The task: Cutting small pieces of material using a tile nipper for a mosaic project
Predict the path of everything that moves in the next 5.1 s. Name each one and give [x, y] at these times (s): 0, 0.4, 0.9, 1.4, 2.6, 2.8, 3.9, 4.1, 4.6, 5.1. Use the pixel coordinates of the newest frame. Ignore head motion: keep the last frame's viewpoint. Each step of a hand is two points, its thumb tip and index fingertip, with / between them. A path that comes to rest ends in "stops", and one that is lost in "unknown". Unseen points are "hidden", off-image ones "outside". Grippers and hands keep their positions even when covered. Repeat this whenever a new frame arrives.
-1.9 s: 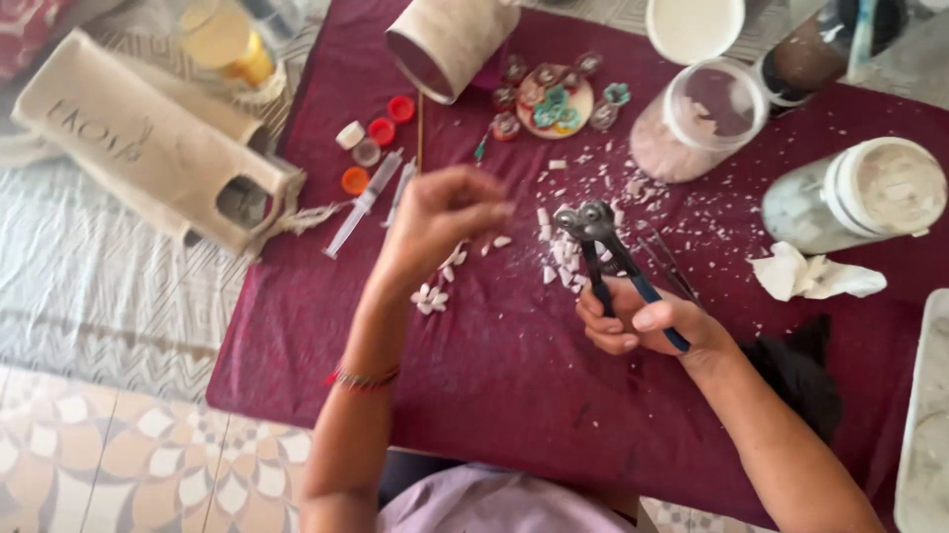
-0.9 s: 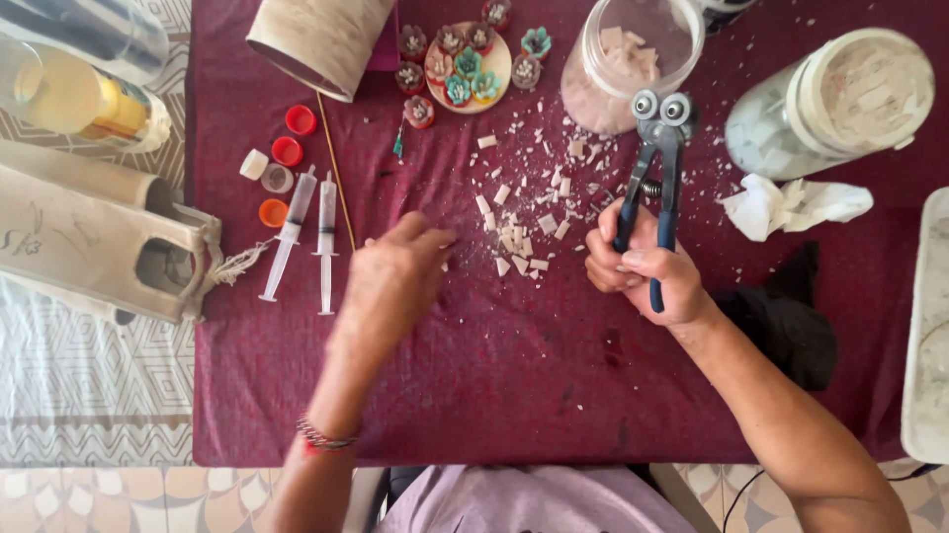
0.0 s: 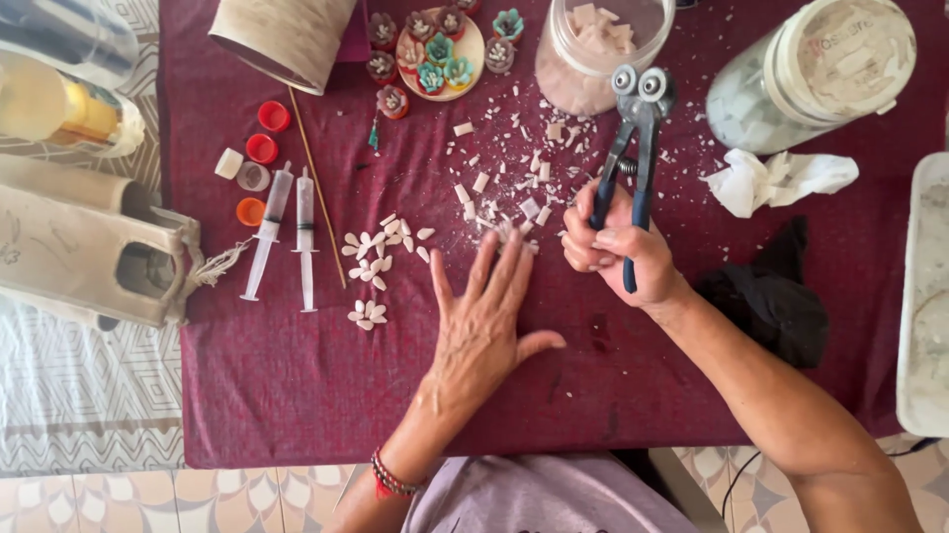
blue-handled wheeled tile nipper: [633, 144] [633, 143] [631, 141] [623, 144] [616, 148] [605, 141] [528, 228] [523, 235] [517, 250] [513, 260]
small pale pink tile piece: hidden [513, 262] hidden hidden hidden [439, 156] [460, 195] [460, 201] [463, 218] [465, 228]
left hand: [572, 348]/[531, 247] [584, 380]/[542, 276] [565, 374]/[520, 285] [473, 280]/[438, 242] [444, 189]/[454, 179] [436, 169]/[427, 134] [451, 203]/[455, 192] [455, 208]/[459, 195] [462, 221]/[458, 212] [464, 231]/[460, 222]
right hand: [598, 240]/[580, 214] [597, 239]/[585, 211] [599, 237]/[587, 217] [594, 241]/[579, 215] [586, 243]/[573, 215] [593, 240]/[575, 215] [548, 298]/[532, 284] [546, 306]/[532, 292] [545, 325]/[517, 307] [559, 340]/[524, 313]

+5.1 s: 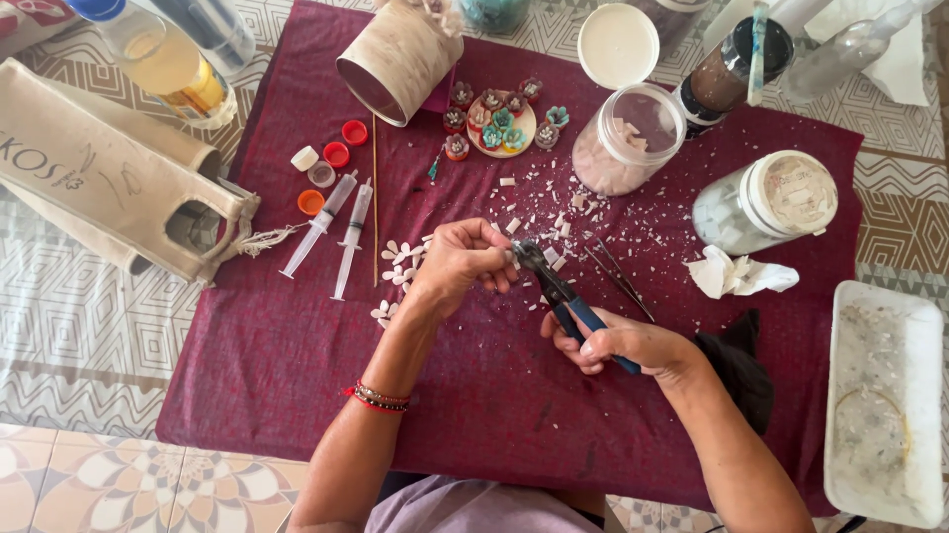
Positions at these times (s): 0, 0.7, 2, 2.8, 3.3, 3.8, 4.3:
blue-handled wheeled tile nipper: [552, 286] [549, 281] [565, 267] [557, 277] stops
right hand: [583, 355]/[548, 335] [570, 350]/[561, 336] [581, 337]/[560, 319] [577, 347]/[555, 328] [577, 344]/[556, 327] [579, 335]/[558, 324] [582, 351]/[540, 331]

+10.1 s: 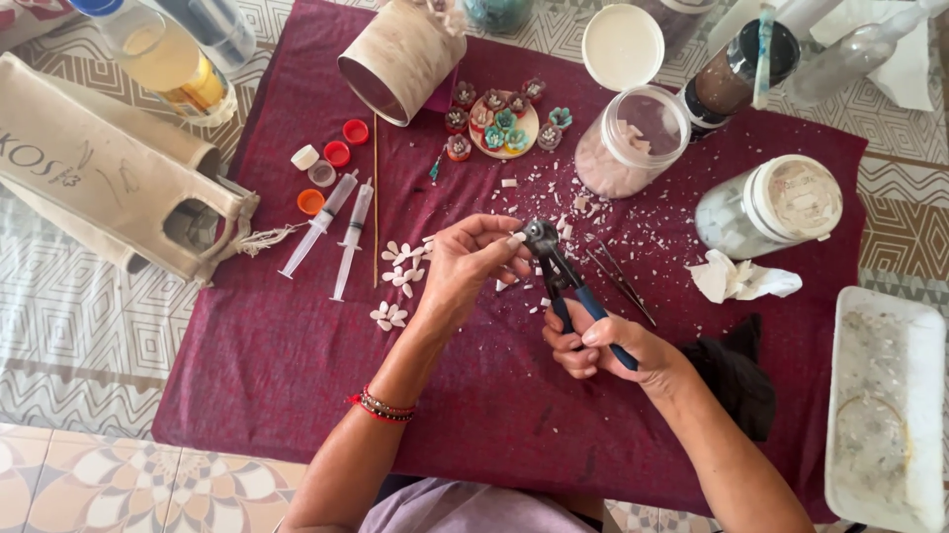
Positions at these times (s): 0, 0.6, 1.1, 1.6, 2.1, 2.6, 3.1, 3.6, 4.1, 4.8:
right hand: [585, 344]/[555, 326] [581, 348]/[549, 328] [581, 354]/[552, 333] [580, 356]/[549, 334] [580, 357]/[552, 334] [579, 356]/[550, 333] [576, 357]/[546, 335] stops

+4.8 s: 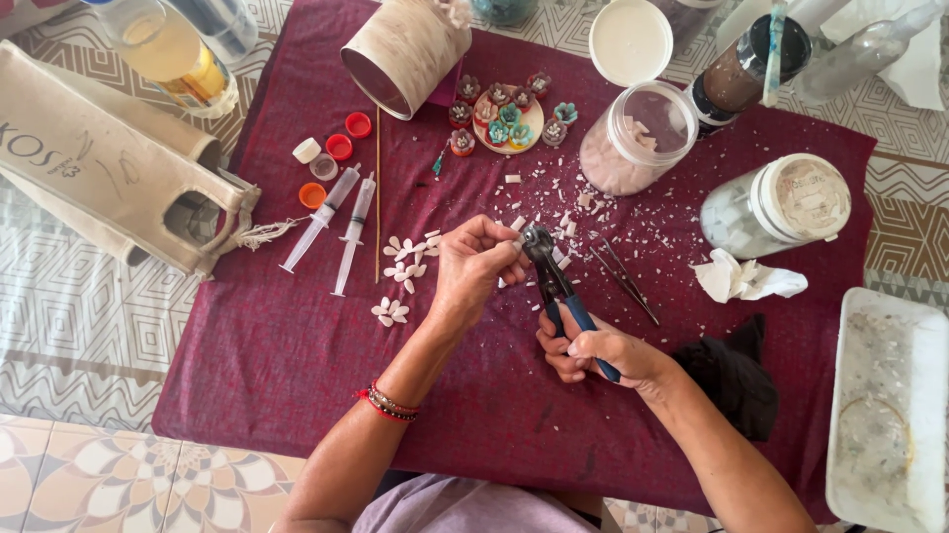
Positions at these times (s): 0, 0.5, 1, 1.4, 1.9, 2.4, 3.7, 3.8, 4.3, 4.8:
right hand: [571, 359]/[546, 334] [571, 355]/[548, 332] [569, 350]/[547, 329] [568, 354]/[539, 334] [570, 353]/[541, 332] [565, 351]/[543, 331] stops

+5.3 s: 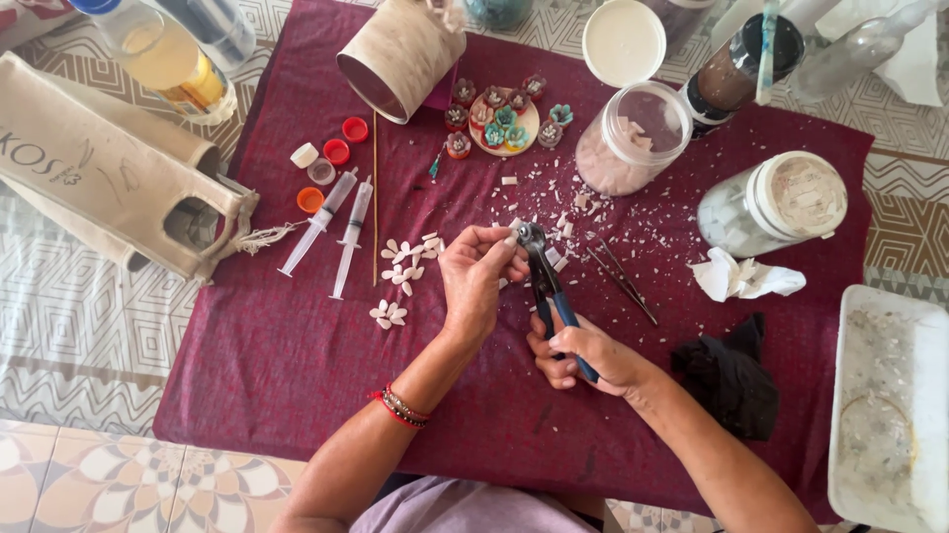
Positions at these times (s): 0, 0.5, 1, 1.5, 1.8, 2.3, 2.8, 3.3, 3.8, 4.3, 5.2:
blue-handled wheeled tile nipper: [543, 277] [566, 262] [554, 271] [566, 266] [559, 270] [555, 274] [553, 276] [555, 275] [556, 274] [555, 276] [564, 262]
right hand: [550, 345]/[535, 331] [580, 328]/[554, 311] [571, 346]/[543, 327] [577, 340]/[553, 319] [575, 345]/[550, 322] [574, 351]/[549, 329] [571, 350]/[551, 329] [565, 342]/[556, 330] [576, 349]/[546, 330] [573, 350]/[552, 332] [583, 336]/[555, 316]

